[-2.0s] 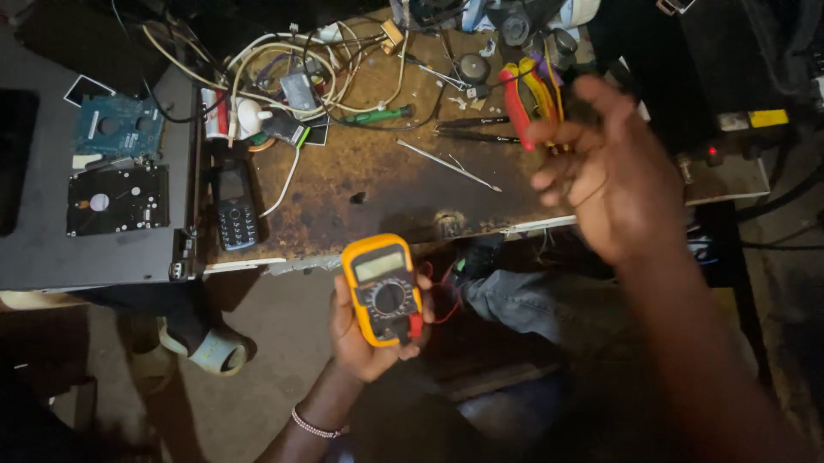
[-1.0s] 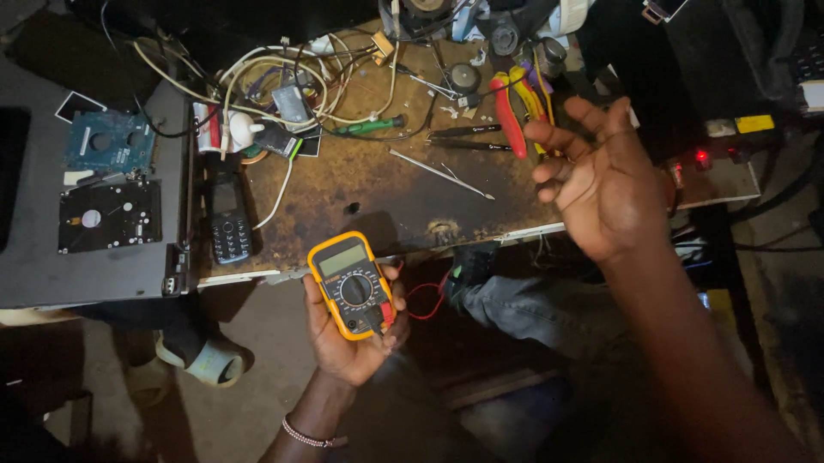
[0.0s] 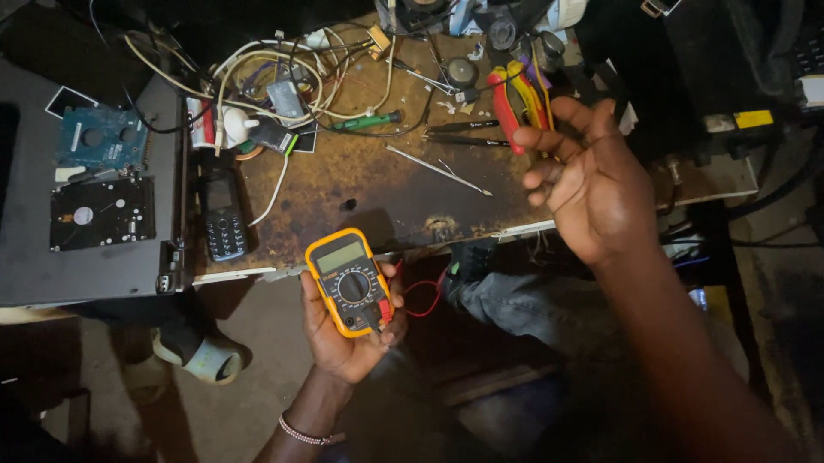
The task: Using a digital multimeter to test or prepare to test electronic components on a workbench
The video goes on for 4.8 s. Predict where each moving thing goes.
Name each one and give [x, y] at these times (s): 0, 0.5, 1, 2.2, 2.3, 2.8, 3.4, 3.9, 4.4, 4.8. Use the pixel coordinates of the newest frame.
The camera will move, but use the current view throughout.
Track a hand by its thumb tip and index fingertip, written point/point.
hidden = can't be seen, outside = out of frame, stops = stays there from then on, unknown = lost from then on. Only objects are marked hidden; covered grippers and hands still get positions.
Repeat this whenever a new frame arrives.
yellow digital multimeter: [349, 282] [353, 282] [355, 283] [310, 272] [312, 273] [327, 277] [330, 285] [350, 283] stops
left hand: [304, 276]/[389, 271] [307, 276]/[391, 273] [311, 277]/[380, 274] [264, 273]/[356, 257] [263, 273]/[355, 257] [277, 274]/[371, 265] [282, 280]/[376, 273] [305, 277]/[371, 273] [307, 278]/[384, 282] [306, 276]/[385, 272]
right hand: [612, 110]/[544, 106] [417, 253]/[413, 238] [397, 294]/[388, 271] [561, 118]/[488, 101] [584, 106]/[510, 91] [587, 107]/[504, 97] [734, 49]/[693, 16] [385, 321]/[374, 277] [395, 302]/[384, 260] [392, 298]/[383, 249]

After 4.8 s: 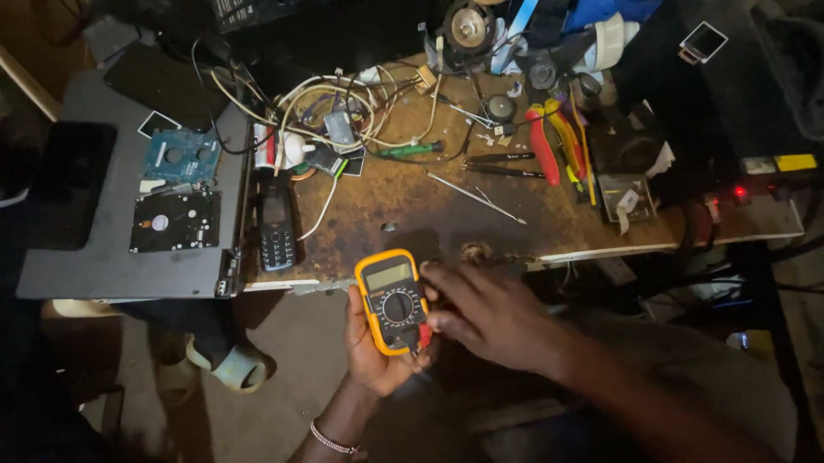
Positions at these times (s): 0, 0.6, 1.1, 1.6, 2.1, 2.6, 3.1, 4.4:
yellow digital multimeter: [394, 302] [392, 303] [366, 321] [406, 299] [403, 304] [406, 305] [408, 305] [421, 307]
left hand: [349, 292]/[424, 293] [351, 293]/[412, 299] [324, 313]/[380, 306] [368, 286]/[422, 291] [363, 293]/[419, 294] [365, 293]/[426, 298] [367, 295]/[425, 302] [384, 293]/[441, 315]
right hand: [433, 317]/[426, 270] [425, 329]/[416, 293] [409, 344]/[398, 309] [444, 321]/[440, 288] [440, 321]/[436, 292] [438, 323]/[433, 293] [443, 316]/[435, 294] [436, 325]/[427, 303]

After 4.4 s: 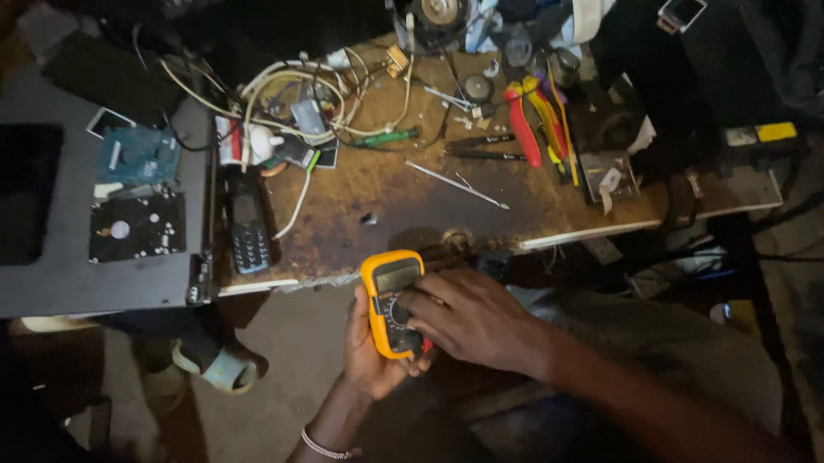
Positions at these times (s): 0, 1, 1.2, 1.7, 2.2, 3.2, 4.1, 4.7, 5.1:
right hand: [411, 323]/[401, 301] [409, 324]/[406, 299] [408, 323]/[407, 298] [411, 325]/[411, 299] [412, 325]/[410, 297] [407, 311]/[415, 299] [403, 315]/[419, 306] [402, 311]/[412, 294] [402, 318]/[417, 306]

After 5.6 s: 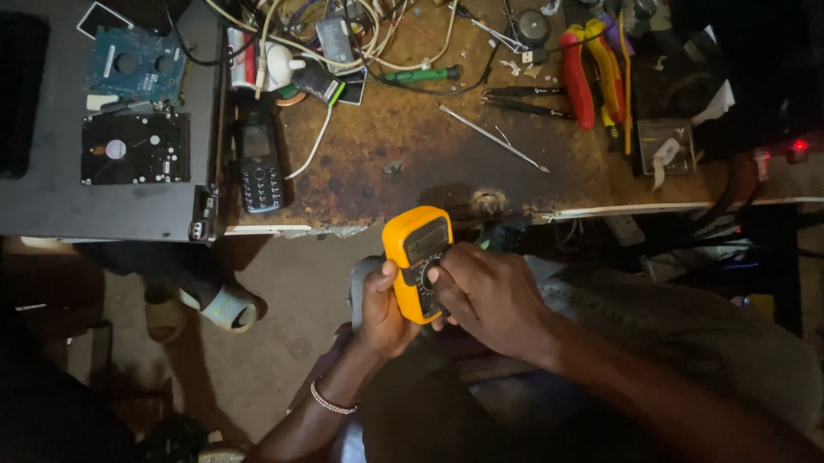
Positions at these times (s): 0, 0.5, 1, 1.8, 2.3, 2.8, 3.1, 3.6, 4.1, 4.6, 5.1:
left hand: [394, 263]/[435, 268] [368, 250]/[431, 261] [370, 249]/[436, 264] [391, 253]/[441, 274] [395, 256]/[438, 267] [397, 264]/[435, 270] [389, 261]/[436, 268] [388, 261]/[436, 264] [372, 253]/[437, 250] [374, 253]/[442, 249] [386, 252]/[441, 254]
right hand: [432, 269]/[449, 289] [439, 272]/[434, 259] [431, 275]/[421, 253] [428, 284]/[439, 263] [446, 262]/[450, 284] [440, 267]/[441, 288] [435, 273]/[432, 292] [435, 288]/[439, 275] [438, 283]/[434, 270] [438, 284]/[433, 267] [435, 288]/[427, 261]

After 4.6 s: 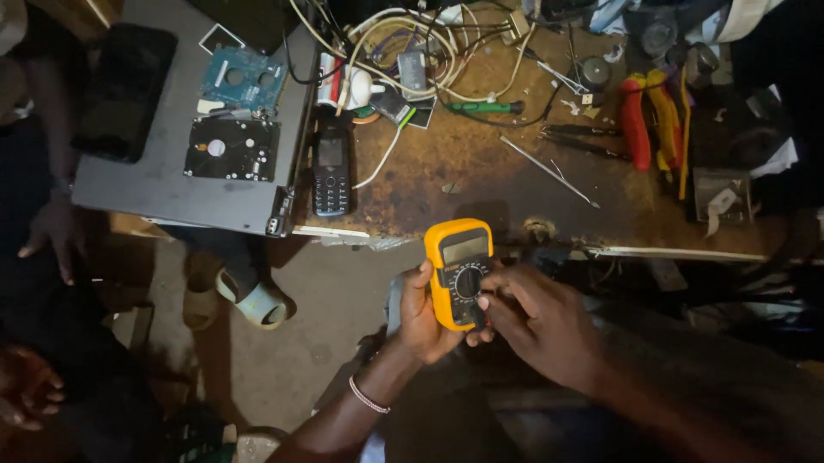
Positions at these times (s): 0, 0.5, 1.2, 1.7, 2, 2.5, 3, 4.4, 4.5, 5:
left hand: [428, 265]/[491, 270] [437, 267]/[488, 275] [445, 271]/[494, 282] [433, 268]/[496, 283] [436, 270]/[496, 284] [415, 264]/[480, 283] [420, 260]/[490, 279] [435, 266]/[492, 274] [435, 267]/[493, 262] [417, 271]/[497, 285]
right hand: [490, 302]/[485, 285] [485, 305]/[480, 279] [485, 306]/[492, 293] [485, 298]/[492, 301] [485, 298]/[491, 293] [491, 288]/[482, 277] [488, 295]/[482, 271] [487, 301]/[486, 291] [488, 299]/[485, 288] [495, 286]/[480, 257]

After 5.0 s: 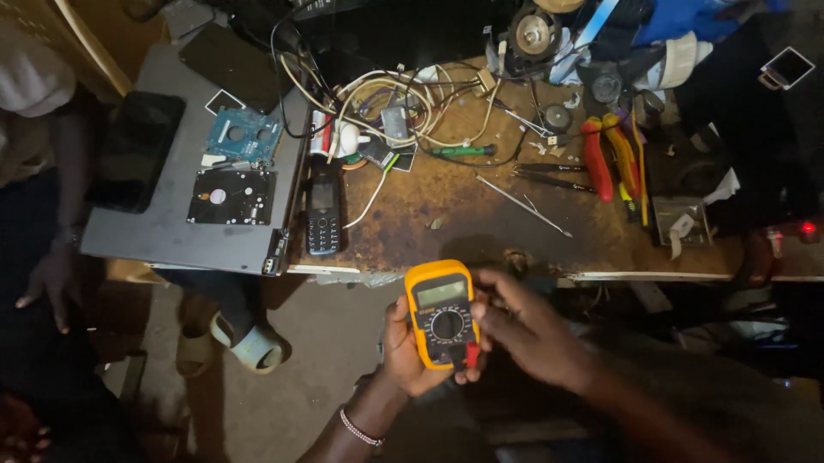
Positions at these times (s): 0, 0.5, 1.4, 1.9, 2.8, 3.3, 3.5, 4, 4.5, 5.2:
yellow digital multimeter: [443, 315] [431, 301] [414, 287] [421, 289] [419, 300] [409, 294] [427, 308] [466, 340] [420, 291] [431, 290]
red and black test leads with probes: hidden [496, 326] [607, 259] [572, 272] [514, 294] [468, 318] [472, 326] [504, 275] [489, 304] [487, 316]
left hand: [402, 300]/[478, 309] [390, 287]/[470, 284] [374, 277]/[448, 268] [381, 274]/[457, 272] [379, 287]/[460, 276] [370, 287]/[451, 273] [392, 305]/[463, 285] [428, 330]/[494, 321] [379, 281]/[435, 252] [393, 280]/[433, 257]
right hand: [474, 309]/[460, 283] [497, 289]/[495, 290] [666, 221]/[650, 192] unknown

